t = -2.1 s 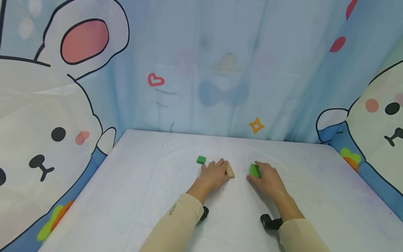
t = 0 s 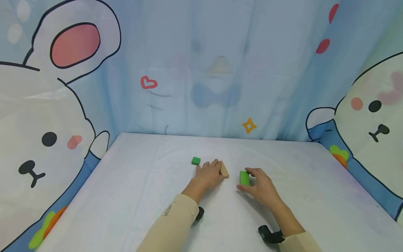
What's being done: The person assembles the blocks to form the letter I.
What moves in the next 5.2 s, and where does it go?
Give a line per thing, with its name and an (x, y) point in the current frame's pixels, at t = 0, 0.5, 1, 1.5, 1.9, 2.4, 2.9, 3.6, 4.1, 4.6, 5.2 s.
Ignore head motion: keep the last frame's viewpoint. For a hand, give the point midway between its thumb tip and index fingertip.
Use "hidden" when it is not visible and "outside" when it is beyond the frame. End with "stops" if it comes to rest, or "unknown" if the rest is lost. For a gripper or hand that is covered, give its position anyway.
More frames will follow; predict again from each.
light green rectangular block: (244, 178) (243, 181) (240, 185) (236, 190) (232, 193) (228, 199) (226, 203) stops
right hand: (251, 176) (250, 178) (247, 182) (242, 187) (238, 191) (233, 196) (231, 201) (230, 201) (233, 201) stops

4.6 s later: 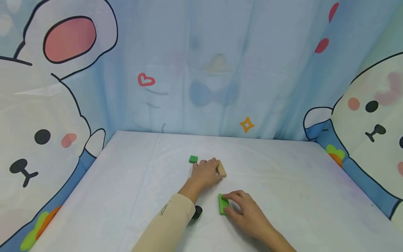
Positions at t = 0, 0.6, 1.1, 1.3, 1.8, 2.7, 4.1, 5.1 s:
long natural wood block: (222, 169) (221, 169) (221, 168) (221, 169) (224, 170) (225, 177) (224, 183) (224, 184)
left hand: (231, 167) (230, 167) (232, 166) (232, 167) (234, 168) (236, 174) (234, 180) (234, 182)

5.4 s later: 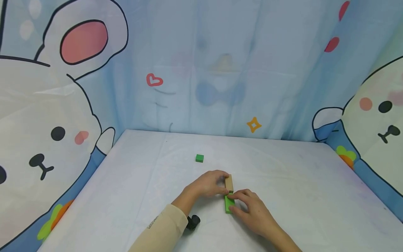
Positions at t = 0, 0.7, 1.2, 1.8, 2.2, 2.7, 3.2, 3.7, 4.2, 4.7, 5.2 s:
left hand: (239, 181) (239, 181) (239, 180) (239, 182) (239, 182) (239, 182) (239, 180) (239, 179) (233, 172) (227, 165) (219, 159)
right hand: (238, 200) (238, 200) (239, 199) (239, 198) (239, 197) (240, 190) stops

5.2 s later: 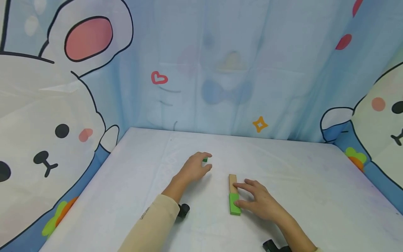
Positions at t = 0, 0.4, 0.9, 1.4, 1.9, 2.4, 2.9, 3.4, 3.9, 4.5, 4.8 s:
small dark green block: (205, 159) (205, 159) (205, 159) (205, 159) (205, 159) (205, 159) (205, 159) (205, 158) (206, 159) (213, 158) (216, 158)
left hand: (223, 159) (220, 156) (217, 156) (215, 155) (213, 154) (213, 155) (213, 156) (213, 157) (215, 157) (222, 156) (224, 156)

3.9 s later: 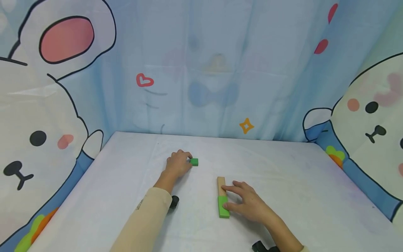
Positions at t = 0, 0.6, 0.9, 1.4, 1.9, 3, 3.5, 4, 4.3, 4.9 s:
small dark green block: (195, 162) (202, 161) (204, 160) (208, 162) (211, 164) (219, 167) stops
left hand: (203, 160) (210, 158) (213, 158) (217, 160) (220, 161) (227, 166) stops

